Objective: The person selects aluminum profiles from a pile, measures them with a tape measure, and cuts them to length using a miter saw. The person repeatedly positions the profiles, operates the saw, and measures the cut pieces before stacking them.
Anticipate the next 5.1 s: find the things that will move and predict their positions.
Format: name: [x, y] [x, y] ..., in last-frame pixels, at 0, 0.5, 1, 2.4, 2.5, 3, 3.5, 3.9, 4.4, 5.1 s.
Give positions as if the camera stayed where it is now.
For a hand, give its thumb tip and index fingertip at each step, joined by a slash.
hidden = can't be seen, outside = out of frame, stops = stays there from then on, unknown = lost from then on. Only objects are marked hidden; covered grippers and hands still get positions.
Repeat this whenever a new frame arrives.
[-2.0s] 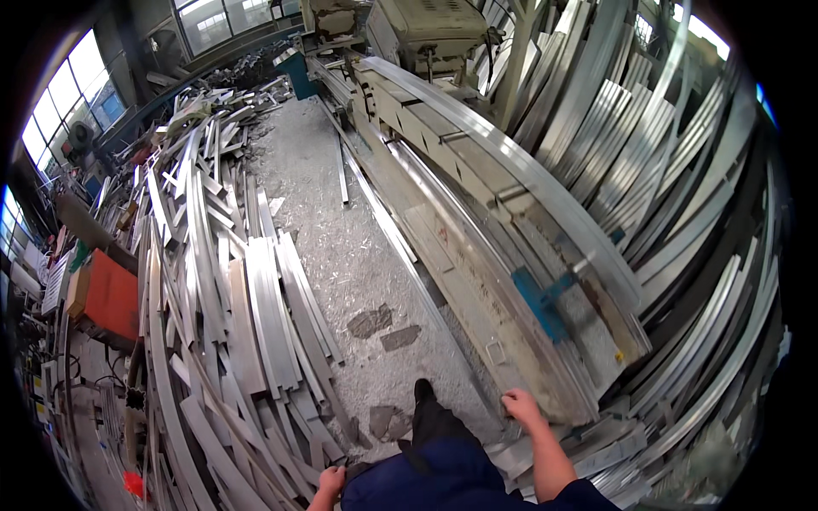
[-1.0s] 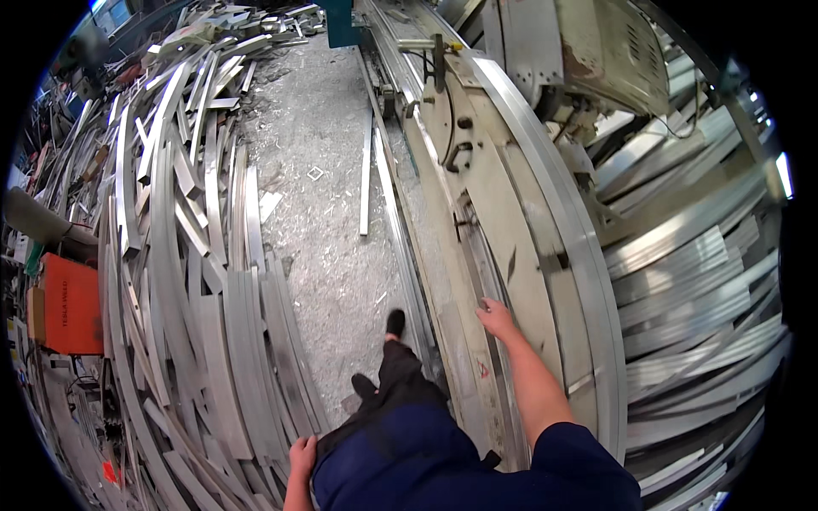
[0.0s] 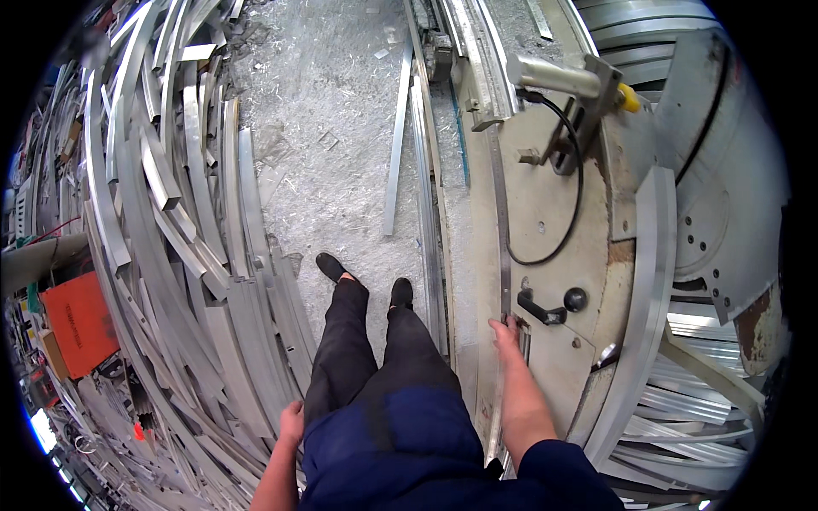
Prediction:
short narrow aluminum strip: [396, 141] [396, 141] [396, 141] [222, 222] [193, 226] [61, 258] hidden hidden hidden hidden
sliding saw head carriage: [639, 217] [691, 246] [697, 222] [644, 153] [644, 153] [644, 153] [646, 175] [628, 198] [633, 202] [607, 222]
left hand: [306, 404]/[306, 406] [328, 303]/[323, 306] [395, 214]/[383, 205] [294, 416]/[289, 404] [279, 419]/[273, 409] [160, 381]/[154, 380] [219, 377]/[213, 373] [234, 368]/[237, 370] [268, 358]/[265, 358] [253, 352]/[250, 351]
right hand: [489, 322]/[500, 315] [510, 335]/[515, 334] [518, 356]/[534, 340] [456, 274]/[460, 269] [451, 276]/[454, 272] [407, 313]/[411, 304] [483, 316]/[500, 310] [491, 296]/[483, 307] [481, 306]/[485, 308] [476, 312]/[483, 310]

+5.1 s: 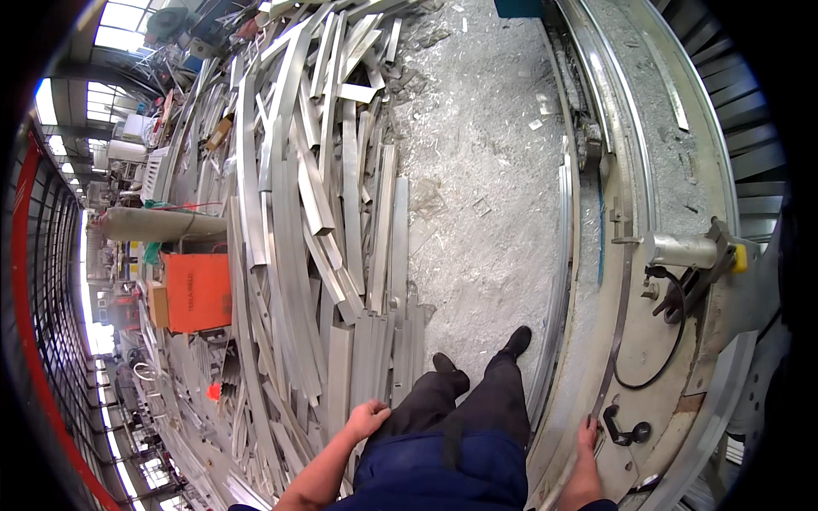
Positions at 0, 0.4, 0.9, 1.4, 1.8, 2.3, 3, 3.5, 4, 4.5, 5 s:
sliding saw head carriage: [722, 345] [753, 338] hidden [752, 399] [760, 385] hidden hidden hidden [699, 26] outside outside
left hand: [390, 411]/[385, 408] [406, 366]/[404, 368] [394, 303]/[393, 308] [388, 197]/[383, 203] [456, 110]/[453, 116] [423, 126]/[418, 133] [424, 68]/[422, 77] [419, 49]/[417, 57] outside outside outside
right hand: [585, 417]/[592, 416] [600, 425]/[605, 427] [635, 422]/[628, 427] [612, 447]/[607, 452] [607, 442]/[603, 447] [623, 408]/[619, 414] [648, 202]/[656, 207] [642, 110]/[643, 113] [620, 50]/[626, 59] [592, 5]/[597, 13] outside

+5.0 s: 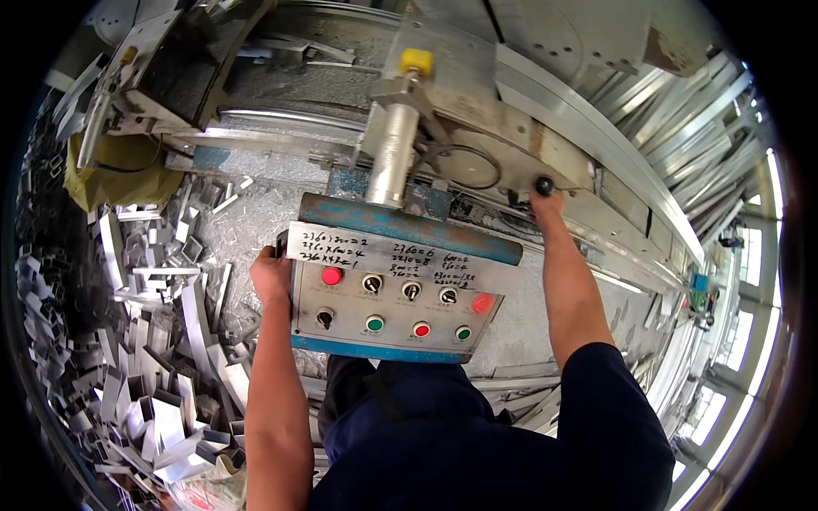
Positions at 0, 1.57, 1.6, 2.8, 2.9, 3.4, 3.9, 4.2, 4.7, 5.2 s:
sliding saw head carriage: [492, 57] [419, 33] [420, 32] [484, 24] [486, 25] [496, 31] [508, 40] [514, 47] [517, 56] [513, 58]
right hand: [528, 186]/[535, 193] [498, 174]/[500, 180] [498, 174]/[501, 180] [512, 179]/[515, 183] [514, 180]/[519, 182] [522, 185]/[528, 184] [532, 191]/[536, 192] [537, 193]/[538, 194] [539, 197]/[540, 197] [539, 198]/[542, 201]

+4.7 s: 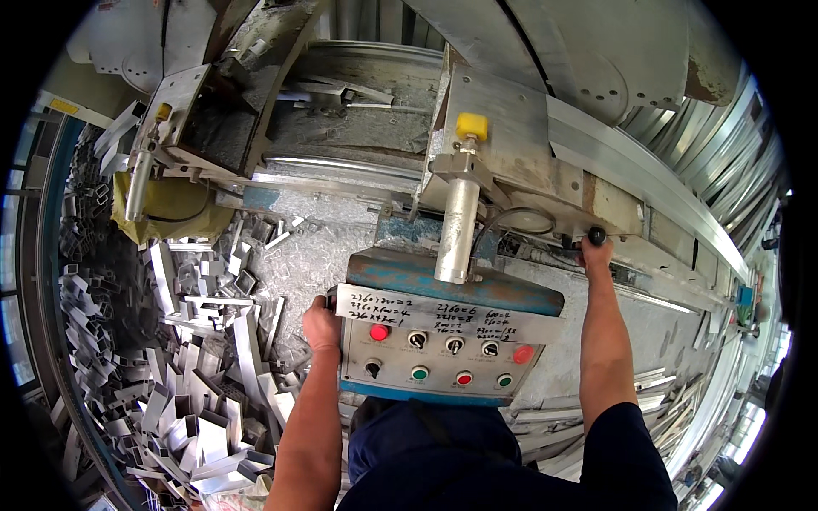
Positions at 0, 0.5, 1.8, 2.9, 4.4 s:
sliding saw head carriage: [552, 87] [549, 89] [549, 93] [546, 87] [362, 126]
left hand: [334, 297]/[327, 308] [330, 301]/[325, 307] [324, 305]/[323, 306] [322, 303]/[322, 304] [261, 314]/[269, 313]
right hand: [584, 236]/[585, 235] [584, 236]/[587, 239] [581, 235]/[585, 241] [587, 237]/[586, 242] [569, 245]/[580, 246]

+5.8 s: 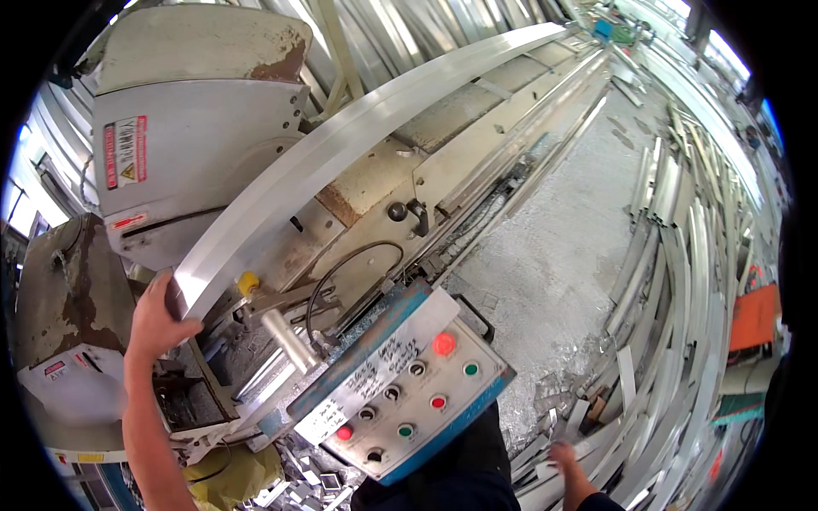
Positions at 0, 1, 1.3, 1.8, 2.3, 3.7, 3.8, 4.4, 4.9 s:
long wide aluminum profile: [364, 118] [162, 288] [185, 276] [250, 235] [240, 236] [248, 233] [247, 232] [229, 235] [228, 264]
left hand: [191, 325]/[168, 275] [121, 426]/[105, 426] [140, 423]/[118, 409] [185, 358]/[161, 327] [185, 353]/[160, 322] [182, 352]/[160, 319] [182, 352]/[160, 319] [185, 356]/[162, 322] [187, 348]/[171, 315]
right hand: [553, 447]/[550, 446] [149, 305]/[183, 300] [185, 319]/[183, 316] [213, 307]/[231, 297] [231, 385]/[244, 383] [360, 416]/[377, 386] [360, 417]/[376, 388] [381, 429]/[395, 403] [408, 454]/[414, 443]

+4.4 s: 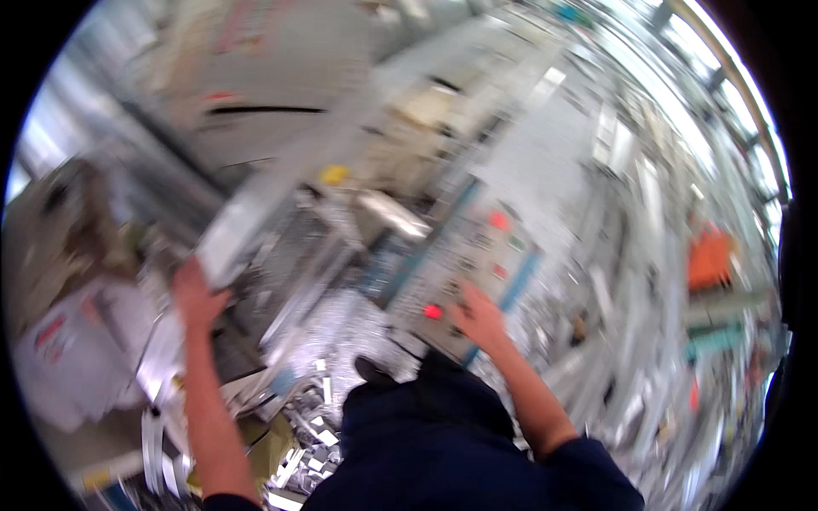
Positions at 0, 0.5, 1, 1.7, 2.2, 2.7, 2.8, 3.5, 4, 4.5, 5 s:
long wide aluminum profile: [313, 141] [299, 173] [289, 180] [291, 181] [297, 184] [304, 183] [306, 186] [304, 151] [299, 148] [300, 154] [297, 156]
left hand: [225, 291]/[199, 253] [233, 278]/[215, 240] [231, 277]/[215, 240] [242, 268]/[227, 232] [243, 274]/[229, 236] [253, 272]/[231, 237] [251, 277]/[220, 246] [221, 294]/[185, 265] [233, 274]/[193, 243] stops
right hand: [458, 314]/[467, 288] [478, 340]/[482, 328] [479, 333]/[483, 325] [485, 332]/[489, 327] [489, 338]/[493, 335] [481, 347]/[487, 346] [477, 352]/[482, 348] [477, 341]/[480, 321] [480, 336]/[477, 319] [510, 273]/[512, 255] [514, 264]/[510, 256]

